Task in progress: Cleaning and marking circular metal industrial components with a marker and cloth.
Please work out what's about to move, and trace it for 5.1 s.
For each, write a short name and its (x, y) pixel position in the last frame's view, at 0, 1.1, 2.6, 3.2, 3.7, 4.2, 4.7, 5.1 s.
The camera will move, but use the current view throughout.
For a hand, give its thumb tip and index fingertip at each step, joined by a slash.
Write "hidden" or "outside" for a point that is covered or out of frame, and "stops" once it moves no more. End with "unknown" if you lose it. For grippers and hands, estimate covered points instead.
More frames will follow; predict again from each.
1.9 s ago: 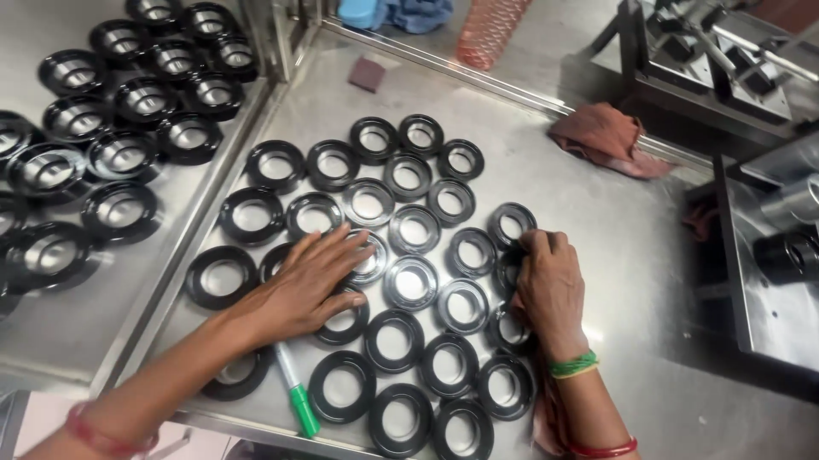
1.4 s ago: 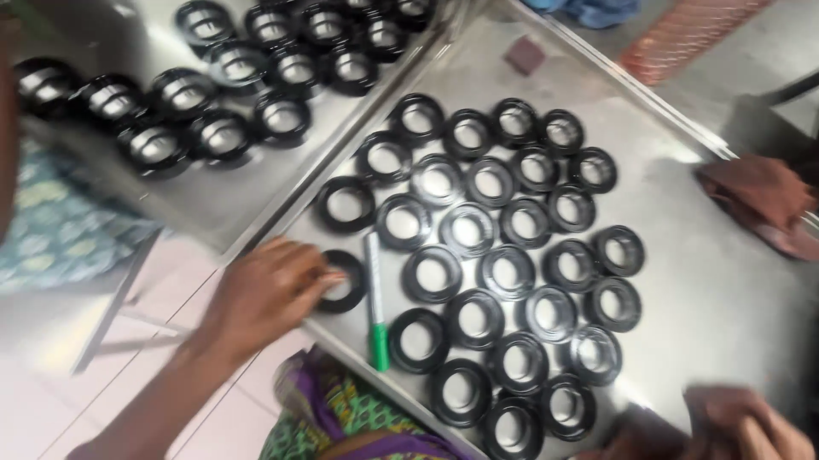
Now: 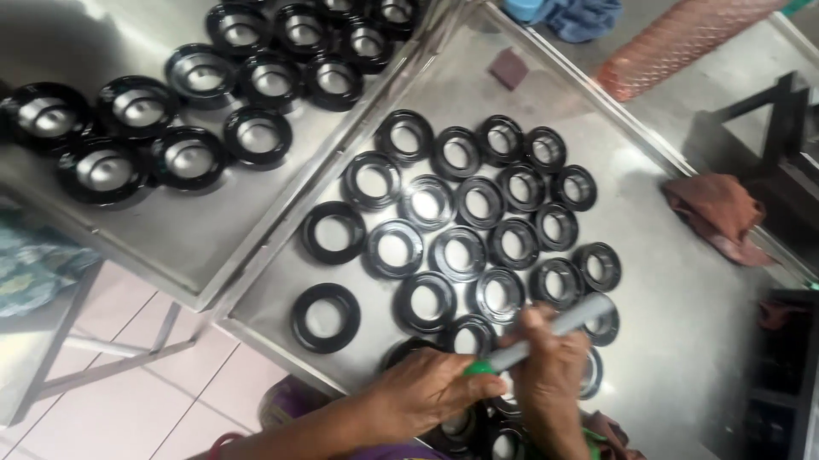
grey marker with green tip: (544, 335) (360, 180) (457, 91) (503, 93) (497, 120) (549, 93) (560, 97) (522, 152)
green marker cap: (479, 371) (285, 313) (289, 350) (290, 365) (291, 375) hidden hidden hidden
left hand: (496, 381)/(461, 389) (260, 301)/(256, 314) (275, 322)/(266, 332) unknown
right hand: (526, 312)/(510, 334) (302, 169)/(334, 179) (416, 72)/(426, 94) (454, 79)/(458, 96) (469, 103)/(480, 118) (525, 73)/(524, 96) (541, 78)/(545, 99) (490, 123)/(494, 145)

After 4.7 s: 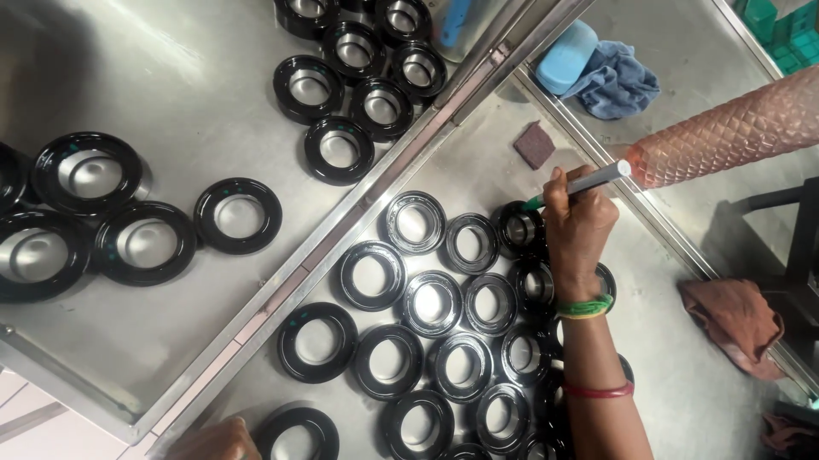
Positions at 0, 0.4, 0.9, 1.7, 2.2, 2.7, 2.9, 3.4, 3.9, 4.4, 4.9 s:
grey marker with green tip: (578, 185) (543, 250) (472, 267) (434, 331) (389, 404) (364, 390) (482, 381) (462, 379) (546, 338) (511, 314) (559, 255)
right hand: (564, 168)/(564, 187) (518, 222)/(518, 241) (442, 250)/(456, 264) (388, 310)/(409, 323) (339, 389)/(347, 388) (325, 378)/(350, 379) (442, 361)/(444, 372) (420, 357)/(437, 369) (513, 312)/(515, 337) (485, 291)/(495, 306) (525, 232)/(530, 253)

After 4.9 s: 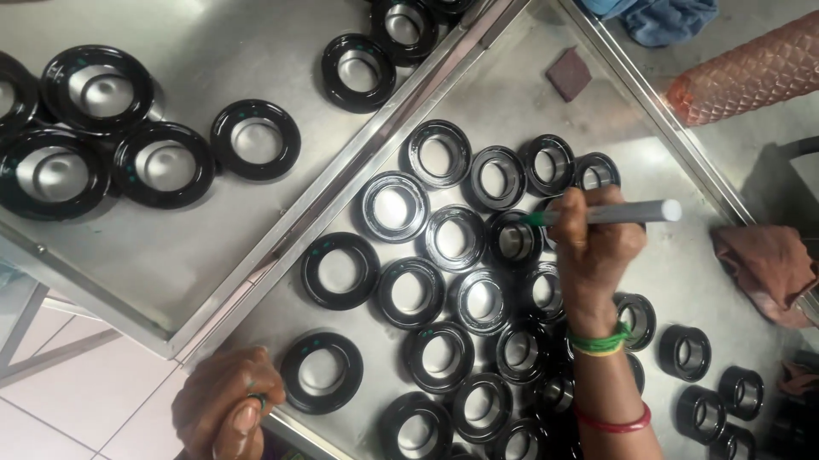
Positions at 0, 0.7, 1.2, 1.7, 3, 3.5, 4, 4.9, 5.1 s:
grey marker with green tip: (601, 213) (646, 180) (713, 164) (712, 140) (725, 210) (736, 240) (681, 257) (643, 265) (592, 280)
left hand: (246, 393)/(268, 394) (271, 399)/(269, 401) unknown
right hand: (565, 185)/(568, 210) (634, 156)/(623, 175) (687, 139)/(676, 162) (686, 118)/(676, 137) (710, 184)/(696, 203) (722, 213)/(697, 226) (665, 229)/(656, 248) (615, 235)/(603, 255) (570, 247)/(566, 265)

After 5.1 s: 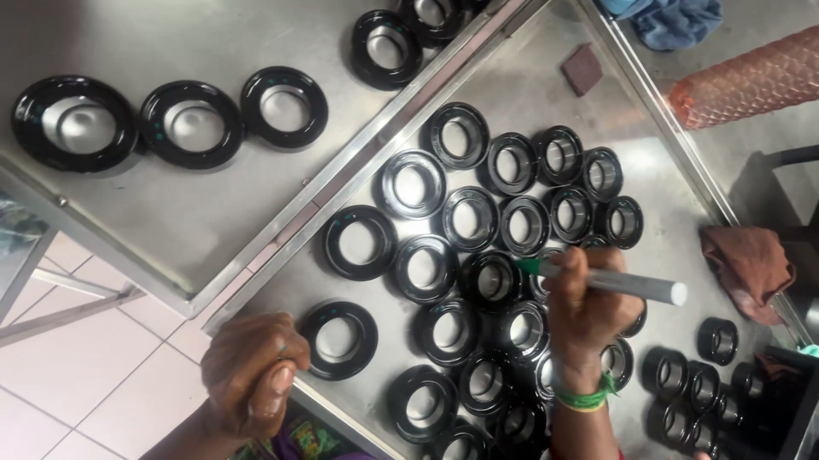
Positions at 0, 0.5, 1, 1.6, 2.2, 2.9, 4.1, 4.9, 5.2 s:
grey marker with green tip: (601, 279) (545, 264) (590, 317) (487, 417) (586, 403) (630, 365) (545, 360) (599, 427) (651, 345)
green marker cap: hidden hidden hidden hidden hidden hidden hidden (496, 410) (566, 365)
left hand: (286, 357)/(290, 360) (279, 364)/(282, 369) (277, 354)/(278, 360) (279, 345)/(280, 351) (282, 337)/(293, 348) (283, 323)/(293, 333) (288, 332)/(291, 342) (499, 423)/(542, 363) (463, 380)/(481, 319)
right hand: (582, 245)/(576, 262) (521, 238)/(522, 259) (577, 287)/(556, 304) (443, 370)/(449, 379) (565, 363)/(560, 377) (607, 328)/(591, 355) (534, 337)/(532, 358) (579, 395)/(531, 396) (670, 326)/(616, 335)

